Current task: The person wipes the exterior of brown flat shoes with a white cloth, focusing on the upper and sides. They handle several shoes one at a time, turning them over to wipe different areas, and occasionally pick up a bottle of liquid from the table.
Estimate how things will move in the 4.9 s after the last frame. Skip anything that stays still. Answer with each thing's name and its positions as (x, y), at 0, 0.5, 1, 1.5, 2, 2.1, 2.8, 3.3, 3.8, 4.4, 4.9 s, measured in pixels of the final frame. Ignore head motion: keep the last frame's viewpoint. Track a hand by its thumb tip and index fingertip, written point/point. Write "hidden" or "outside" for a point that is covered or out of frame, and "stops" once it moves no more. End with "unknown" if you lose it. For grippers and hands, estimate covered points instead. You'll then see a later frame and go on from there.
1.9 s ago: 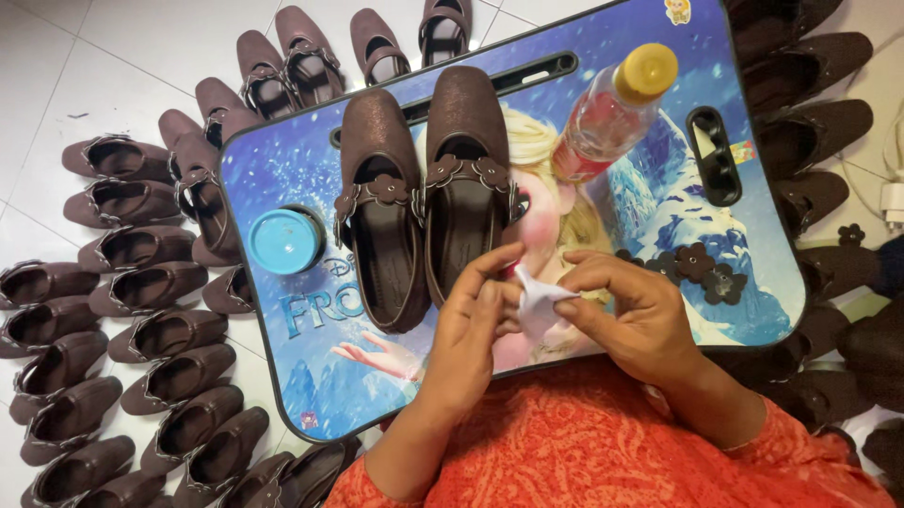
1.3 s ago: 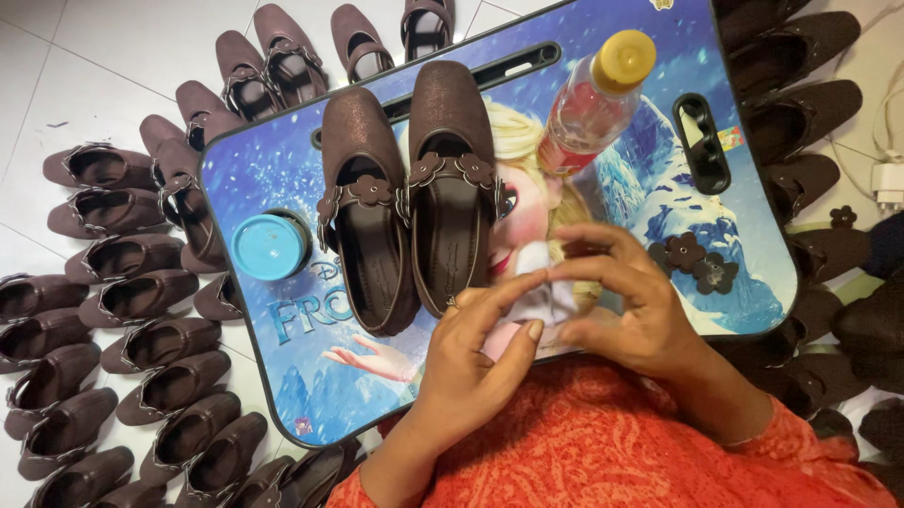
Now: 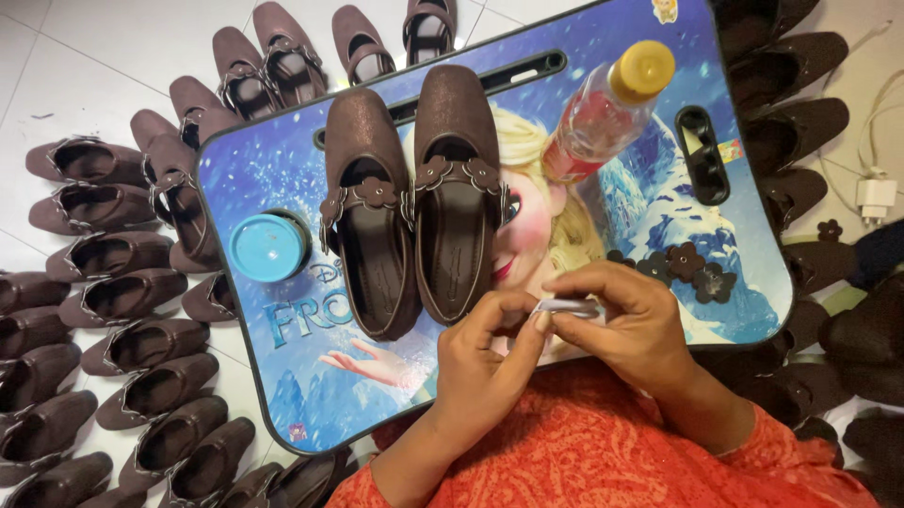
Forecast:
small white cloth: (565, 306) (546, 275) (663, 39) (646, 45) (805, 136) (777, 154) (735, 147) (733, 122) (561, 251) (503, 289) (530, 264)
plastic bottle with yellow cap and red label: (603, 117) (603, 117) (603, 117) (588, 127) (694, 174) (672, 194) (631, 153) (642, 138) stops
brown flat shoe with flower strap: (456, 190) (456, 190) (456, 190) (456, 190) (454, 194) (460, 214) (497, 308) (506, 316) (518, 354) (520, 378) (510, 319)
left hand: (540, 318)/(534, 308) (519, 308)/(507, 284) (418, 319)/(381, 293) (411, 324)/(373, 298) (492, 304)/(471, 278) (513, 328)/(496, 311) (453, 269)/(418, 231) (488, 239)/(469, 184) (519, 309)/(499, 199) (522, 327)/(499, 209) (456, 213)/(483, 185)
right hand: (555, 322)/(556, 290) (572, 289)/(566, 257) (685, 62)/(692, 21) (615, 88)/(648, 47) (826, 106)/(799, 99) (799, 126)/(771, 120) (694, 145)/(723, 104) (749, 134)/(759, 98) (563, 249)/(558, 220) (536, 288)/(518, 272) (546, 280)/(532, 266)

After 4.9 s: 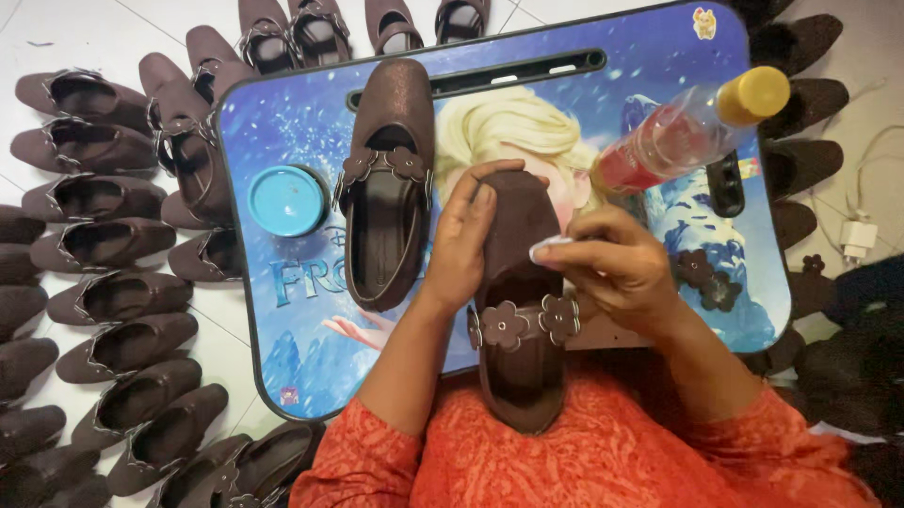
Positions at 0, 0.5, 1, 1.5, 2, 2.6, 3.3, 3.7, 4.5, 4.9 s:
small white cloth: (549, 250) (524, 330) (528, 317) (517, 308) (530, 335) (576, 306) (514, 330) (524, 328) (596, 287) (563, 292)
left hand: (485, 189)/(513, 166) (468, 178)/(494, 164) (466, 187)/(495, 170) (522, 187)/(511, 169) (512, 187)/(492, 161) (514, 329)/(493, 274) (496, 314)/(499, 285) (507, 311)/(492, 289) (461, 319)/(459, 330) (502, 320)/(477, 272)
right hand: (562, 268)/(553, 251) (551, 348)/(538, 333) (552, 317)/(543, 306) (534, 313)/(533, 295) (556, 356)/(534, 334) (584, 317)/(578, 297) (543, 342)/(519, 321) (544, 344)/(534, 325) (619, 268)/(616, 262) (576, 303)/(575, 288)

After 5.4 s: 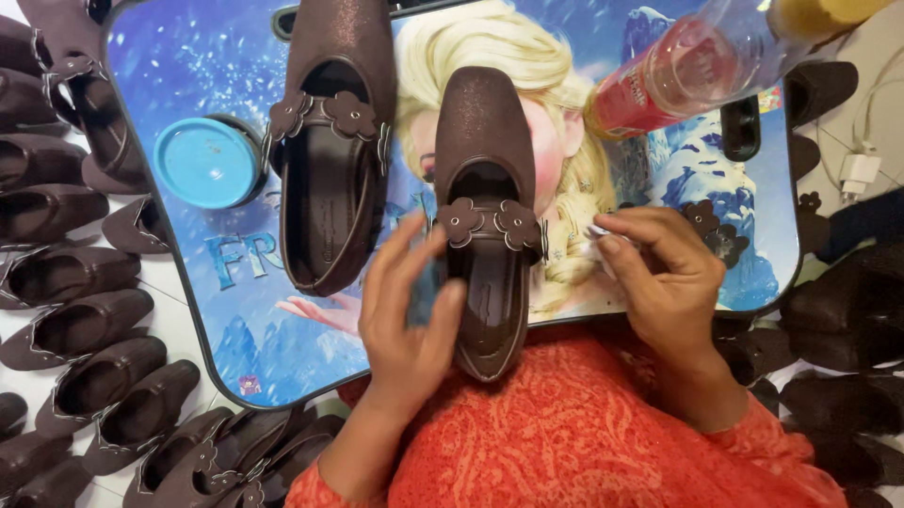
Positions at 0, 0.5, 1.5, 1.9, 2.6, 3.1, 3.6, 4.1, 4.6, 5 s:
small white cloth: (599, 230) (537, 294) (553, 255) (561, 237) (576, 191) (488, 298) (531, 214) (539, 213) (574, 163) (563, 194)
brown flat shoe with flower strap: (486, 223) (492, 217) (505, 203) (504, 209) (473, 235) (490, 233) (475, 231) (458, 264) (448, 274) (449, 269)
left hand: (459, 287)/(435, 242) (533, 377)/(444, 277) (524, 362)/(434, 271) (525, 361)/(441, 267) (421, 350)/(412, 277) (389, 323)/(418, 264) (373, 311)/(411, 259) (375, 349)/(391, 286) (360, 347)/(375, 286) (358, 346)/(373, 282)
right hand: (603, 244)/(603, 225) (549, 300)/(544, 283) (507, 338)/(511, 329) (574, 271)/(558, 249) (589, 192)/(588, 177) (521, 297)/(502, 284) (541, 244)/(538, 225) (575, 218)/(553, 196) (589, 204)/(575, 178) (622, 190)/(613, 159)

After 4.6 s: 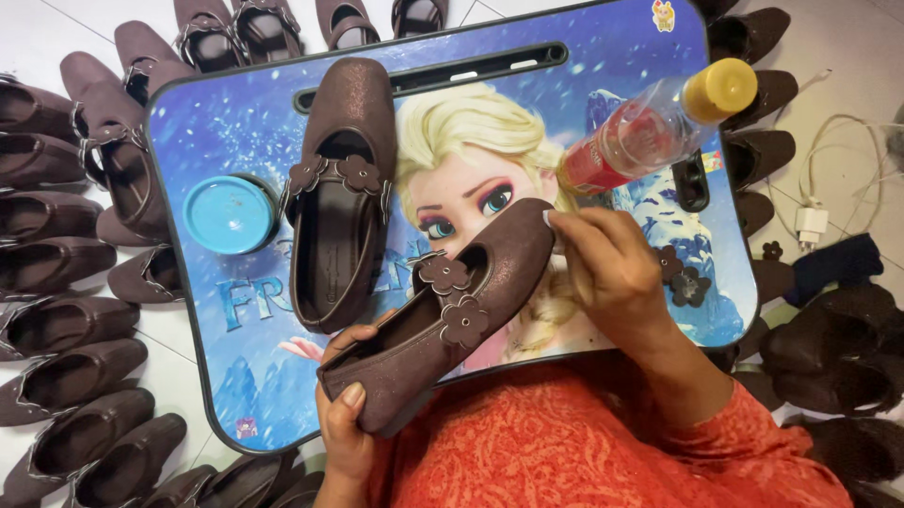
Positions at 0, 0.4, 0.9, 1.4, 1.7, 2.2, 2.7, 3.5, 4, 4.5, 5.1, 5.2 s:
small white cloth: (548, 217) (541, 243) (532, 275) (522, 292) (539, 276) (565, 251) (605, 206) (719, 74) (799, 149) (805, 166) (756, 88) (770, 98)
plastic bottle with yellow cap and red label: (647, 134) (647, 134) (647, 134) (647, 134) (647, 134) (647, 134) (647, 134) (636, 133) (709, 130) (725, 115) (671, 77) (682, 71)
brown flat shoe with flower strap: (441, 317) (441, 313) (447, 318) (454, 320) (460, 322) (460, 322) (459, 321) (464, 309) (461, 315) (482, 329) (499, 287) (501, 287)
left hand: (358, 388)/(372, 330) (356, 386)/(371, 326) (371, 393)/(379, 328) (379, 404)/(386, 336) (390, 413)/(391, 343) (390, 414)/(388, 347) (387, 414)/(387, 348) (355, 383)/(362, 313) (374, 388)/(355, 318) (435, 408)/(338, 364) (471, 378)/(415, 371) (475, 384)/(433, 366)
right hand: (564, 252)/(550, 230) (592, 240)/(581, 213) (560, 282)/(543, 260) (546, 315)/(530, 289) (628, 234)/(612, 211) (592, 263)/(581, 241) (621, 246)/(612, 223) (726, 83)/(733, 64) (866, 80)/(853, 77) (884, 109)/(864, 91) (795, 91)/(776, 55) (811, 94)/(793, 64)

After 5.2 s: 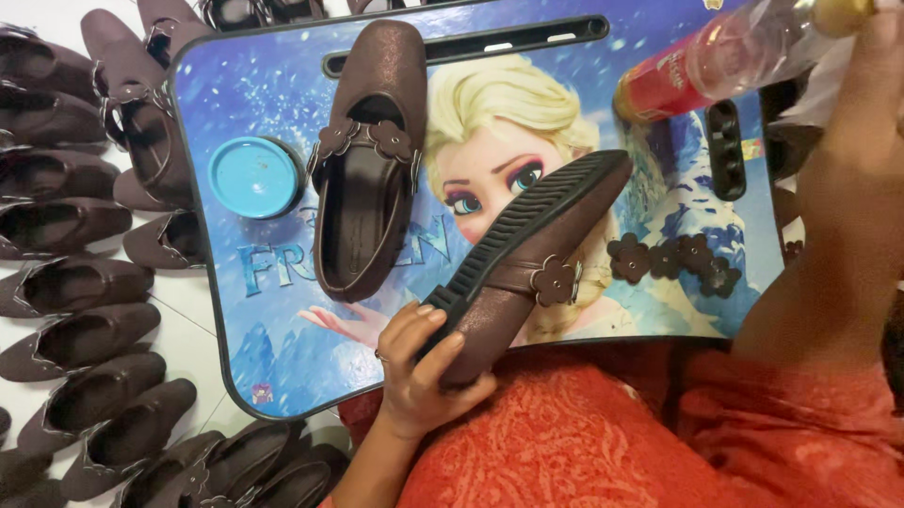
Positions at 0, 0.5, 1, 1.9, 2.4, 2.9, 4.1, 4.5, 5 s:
small white cloth: (822, 85) (506, 287) (609, 183) (562, 212) (630, 146) (581, 201) (585, 231) (447, 361) (511, 339)
plastic bottle with yellow cap and red label: (727, 54) (699, 49) stops
brown flat shoe with flower strap: (523, 268) (528, 255) (519, 266) (505, 264) (503, 262) (504, 261) (514, 260) (503, 259) (511, 251)
left hand: (490, 364)/(453, 341) (498, 367)/(473, 362) (485, 360)/(424, 337) (466, 351)/(402, 318) (461, 351)/(397, 312) (461, 351)/(396, 309) (483, 345)/(392, 325) (482, 339)/(383, 319) (475, 335)/(417, 274)
right hand: (868, 81)/(849, 49) (545, 313)/(523, 274) (631, 197)/(613, 175) (594, 214)/(584, 201) (642, 173)/(633, 157) (602, 214)/(594, 195) (603, 226)/(599, 211) (478, 360)/(452, 346) (537, 302)/(525, 287)

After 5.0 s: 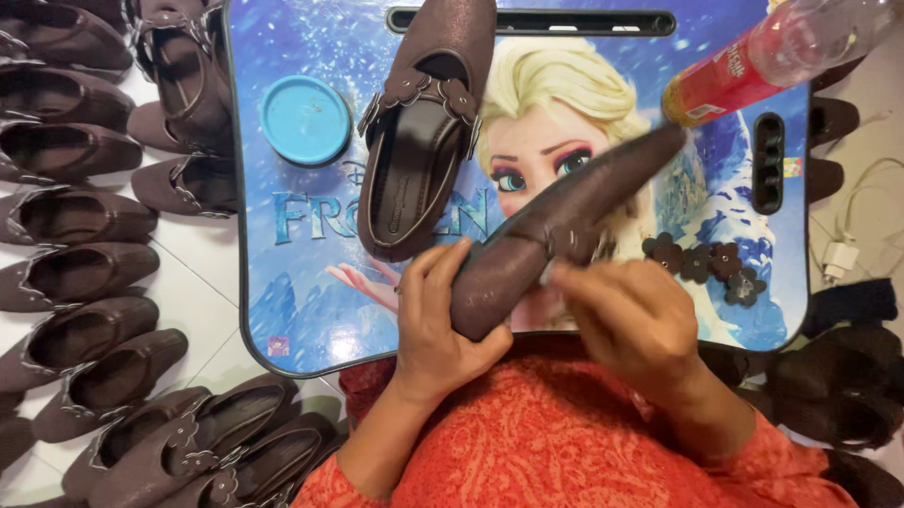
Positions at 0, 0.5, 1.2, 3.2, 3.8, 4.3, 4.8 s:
small white cloth: (546, 321) (623, 305) (585, 291) (857, 187) outside (686, 162) (487, 214)
plastic bottle with yellow cap and red label: (770, 54) (770, 54) (770, 54) (787, 176) (803, 93) (749, 117) (749, 117)
brown flat shoe with flower strap: (558, 233) (592, 200) (571, 152) (598, 72) stops
brown flat shoe with flower strap: (425, 116) (425, 116) (425, 116) (423, 120) (439, 147) (425, 166) (423, 180)
left hand: (501, 316)/(456, 245) (472, 296)/(512, 264) (535, 232)/(586, 248) (419, 258)/(376, 211) (460, 292)/(430, 265) (453, 311)/(420, 270) (454, 319)/(429, 279)
right hand: (576, 288)/(571, 270) (618, 293)/(636, 289) (585, 305)/(580, 296) (902, 146)/(852, 134) (890, 131)/outside unknown

